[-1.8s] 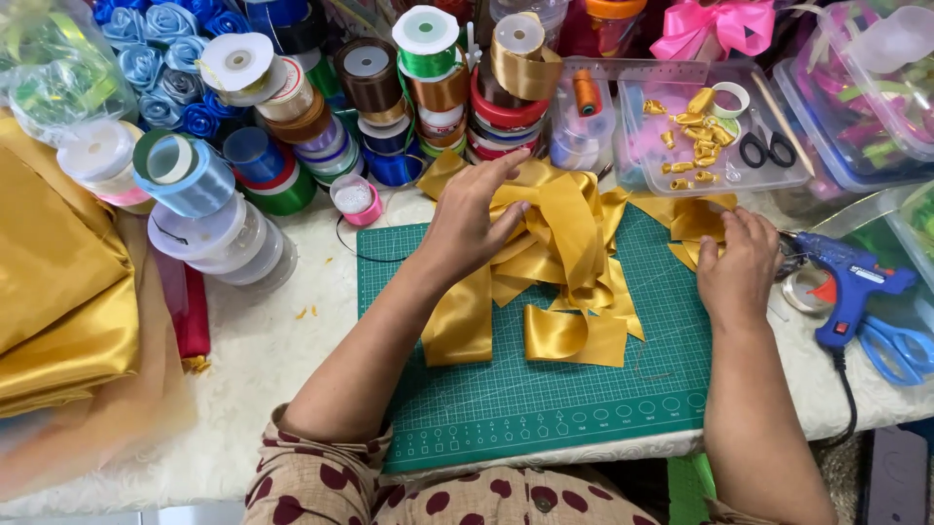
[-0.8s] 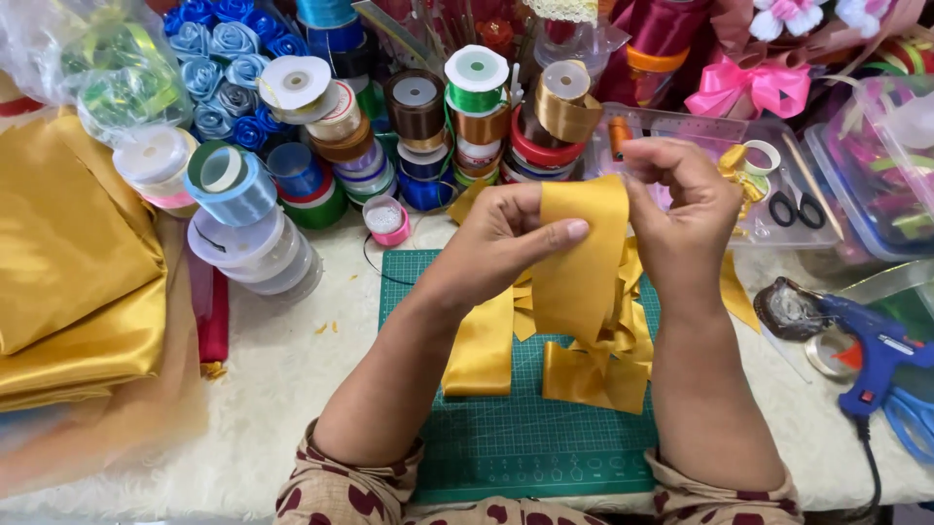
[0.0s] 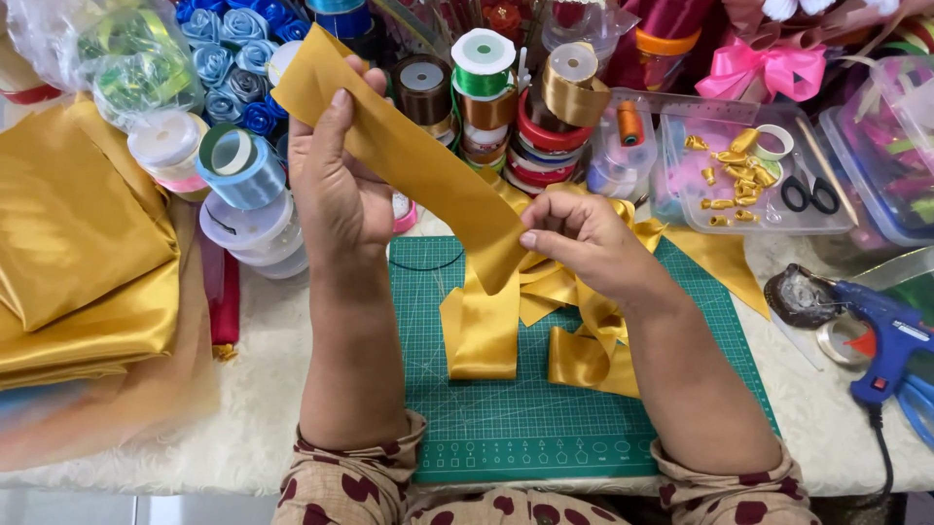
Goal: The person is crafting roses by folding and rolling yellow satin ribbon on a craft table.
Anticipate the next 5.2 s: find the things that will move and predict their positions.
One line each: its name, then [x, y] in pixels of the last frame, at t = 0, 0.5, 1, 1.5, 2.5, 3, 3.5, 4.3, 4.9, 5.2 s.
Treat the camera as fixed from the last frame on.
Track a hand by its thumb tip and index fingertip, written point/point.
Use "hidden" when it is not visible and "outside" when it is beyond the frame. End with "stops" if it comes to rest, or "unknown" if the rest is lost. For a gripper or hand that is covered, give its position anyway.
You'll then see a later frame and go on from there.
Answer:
yellow satin ribbon strip: [404, 153] [453, 169] [539, 289] stops
yellow satin ribbon strip: [718, 260] [718, 260] [713, 247] [684, 184] [585, 135] [599, 126] [607, 138] [696, 166] [620, 133] [622, 127]
left hand: [344, 96]/[323, 62] [469, 148]/[482, 114] [512, 241]/[524, 204] [567, 294]/[594, 236] [567, 169]/[575, 117] [554, 178]/[570, 156] [550, 156]/[570, 142] [608, 198]/[625, 133] [575, 166]/[585, 160] [577, 164]/[585, 157]
right hand: [523, 237]/[521, 231] [660, 280]/[646, 265] [709, 284]/[723, 261] [682, 196]/[695, 144] [595, 165]/[580, 151] [591, 166]/[579, 145] [640, 178]/[641, 118] [628, 161]/[640, 126] [584, 176]/[617, 121] [578, 190]/[598, 135]

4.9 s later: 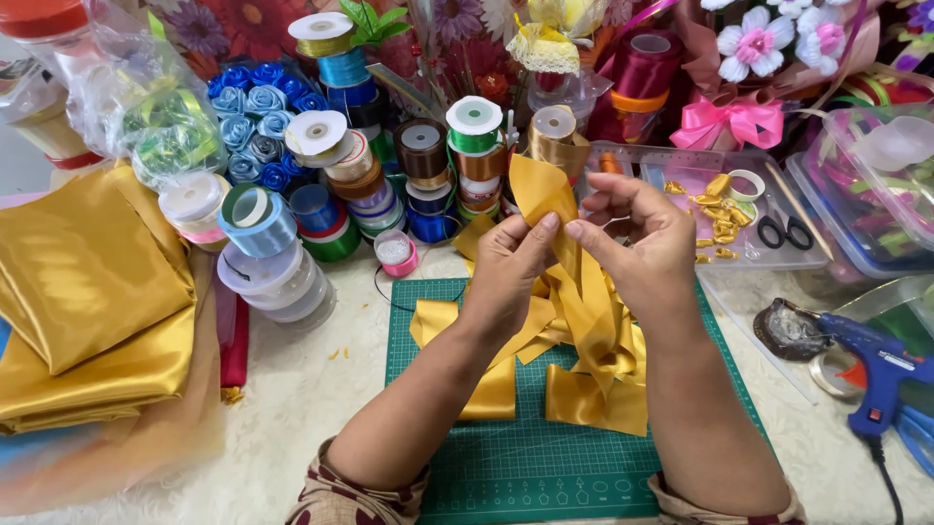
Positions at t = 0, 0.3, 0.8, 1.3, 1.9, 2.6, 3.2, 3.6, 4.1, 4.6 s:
yellow satin ribbon strip: [549, 207] [551, 204] [561, 206] [559, 208] [551, 203] [535, 198] [555, 206] [559, 218] [566, 231] [567, 233]
left hand: [557, 218]/[566, 211] [557, 216]/[565, 210] [552, 212]/[550, 197] [534, 204]/[542, 201] [523, 211]/[529, 219] [543, 218]/[520, 185] [562, 239]/[541, 209] [550, 218]/[549, 196] [534, 234]/[550, 227] [537, 226]/[554, 238]
right hand: [564, 227]/[591, 178] [560, 240]/[575, 190] [573, 234]/[590, 193] [580, 216]/[588, 172] [581, 204]/[597, 212] [583, 228]/[555, 199] [569, 212]/[579, 192] [567, 224]/[577, 196] [573, 233]/[595, 218] [580, 236]/[585, 229]

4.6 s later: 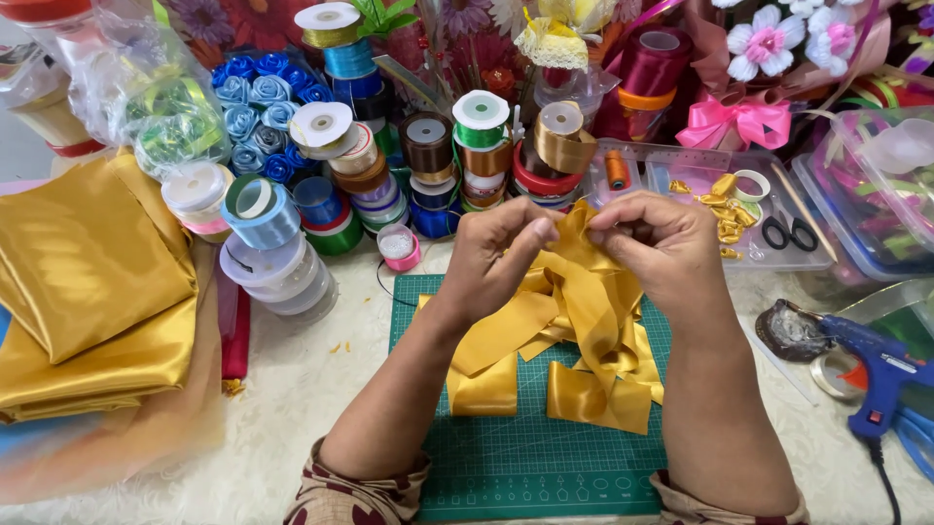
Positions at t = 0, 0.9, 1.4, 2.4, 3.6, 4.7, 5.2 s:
yellow satin ribbon strip: [575, 229] [561, 220] [549, 218] [526, 227] [540, 235] [555, 240] [546, 252]
left hand: [545, 221]/[562, 234] [545, 212]/[554, 207] [534, 205]/[544, 198] [499, 192]/[513, 160] [532, 216]/[499, 134] [535, 233]/[524, 161] [511, 231]/[525, 206]
right hand: [587, 232]/[592, 225] [565, 248]/[590, 196] [571, 206]/[571, 202] [539, 246]/[525, 236] [542, 242]/[549, 192] [558, 247]/[566, 204] [547, 268]/[543, 211]

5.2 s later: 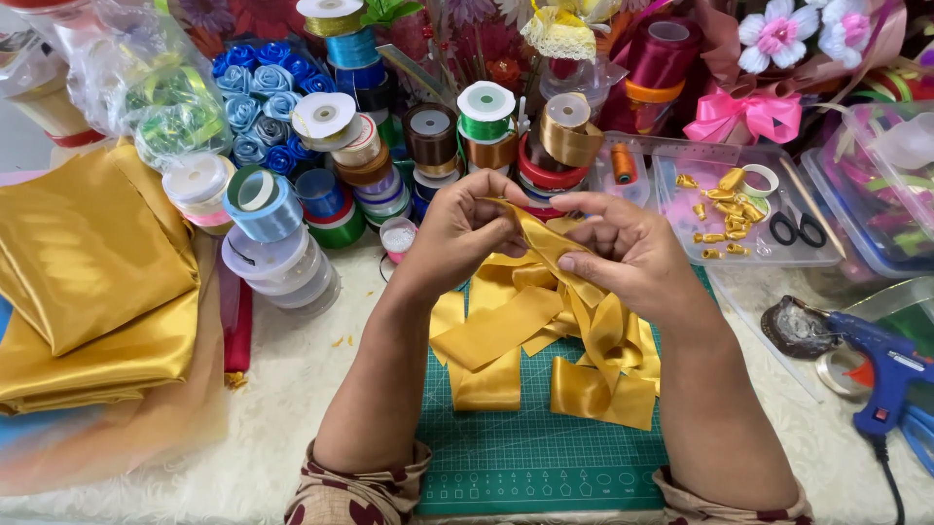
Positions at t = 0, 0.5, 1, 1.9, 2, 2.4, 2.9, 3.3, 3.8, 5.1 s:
yellow satin ribbon strip: [552, 246] [552, 250] [557, 246] [570, 238] [568, 238] [572, 237] [576, 237] [577, 237] [574, 237] [589, 230]
left hand: [516, 224]/[530, 199] [508, 224]/[524, 194] [511, 214]/[535, 193] [560, 224]/[564, 202] [549, 226]/[564, 208] [556, 220]/[577, 215] [565, 224]/[579, 223] [560, 217]/[585, 206] [571, 223]/[550, 178] [571, 227]/[556, 155]
right hand: [553, 262]/[549, 204] [561, 266]/[543, 232] [561, 265]/[543, 229] [570, 241]/[566, 197] [569, 227]/[565, 203] [574, 216]/[571, 214] [580, 224]/[575, 222] [588, 217]/[582, 218] [580, 214]/[577, 214] [584, 215]/[578, 210]

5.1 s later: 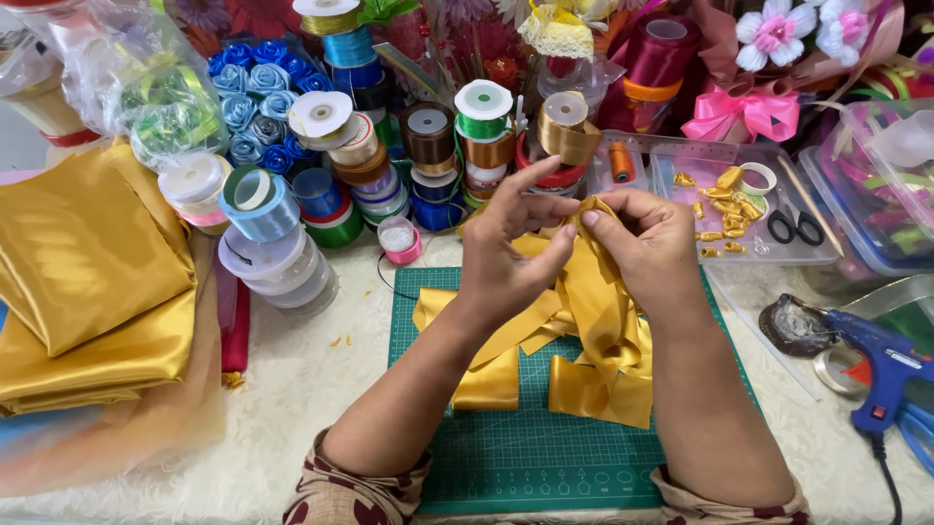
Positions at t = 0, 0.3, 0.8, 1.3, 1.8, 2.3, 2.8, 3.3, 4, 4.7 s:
left hand: [570, 229]/[555, 156] [576, 222]/[577, 210] [572, 221]/[576, 214] [577, 221]/[581, 215] [579, 217]/[582, 205] [571, 212]/[569, 200] [571, 218]/[578, 217] [577, 222]/[582, 211] [574, 214]/[572, 205] [581, 228]/[585, 223]

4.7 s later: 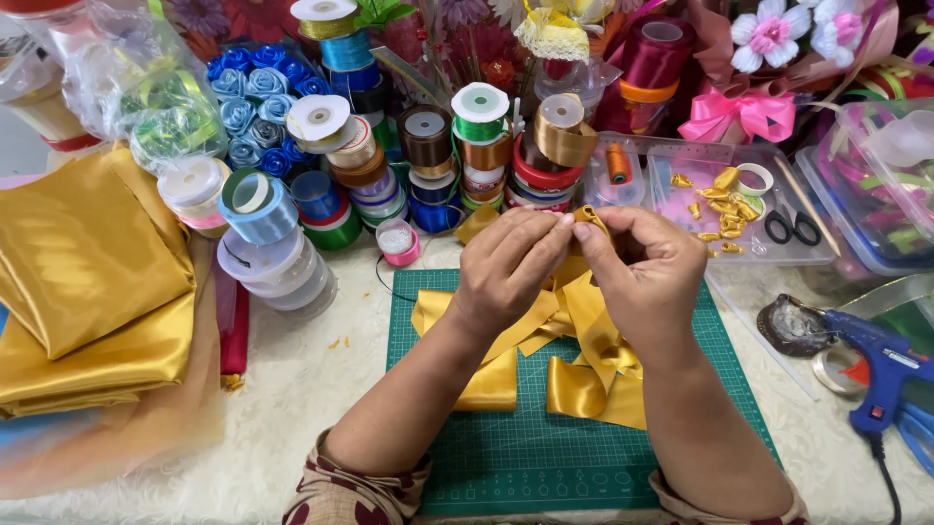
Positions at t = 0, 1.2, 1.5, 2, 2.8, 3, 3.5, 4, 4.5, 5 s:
left hand: [575, 230]/[579, 225] [571, 229]/[560, 211] [570, 227]/[560, 211] [568, 226]/[565, 226] [579, 246]/[560, 192] [577, 246]/[563, 191] [578, 242]/[555, 184] [569, 240]/[554, 185] [572, 253]/[562, 195] [579, 249]/[558, 192]
right hand: [583, 220]/[585, 220] [585, 214]/[582, 193] [590, 215]/[596, 187] [581, 224]/[584, 215] [583, 228]/[592, 222] [581, 232]/[589, 220] [597, 221]/[604, 210] [592, 226]/[594, 223] [598, 236]/[600, 230] [598, 229]/[621, 213]

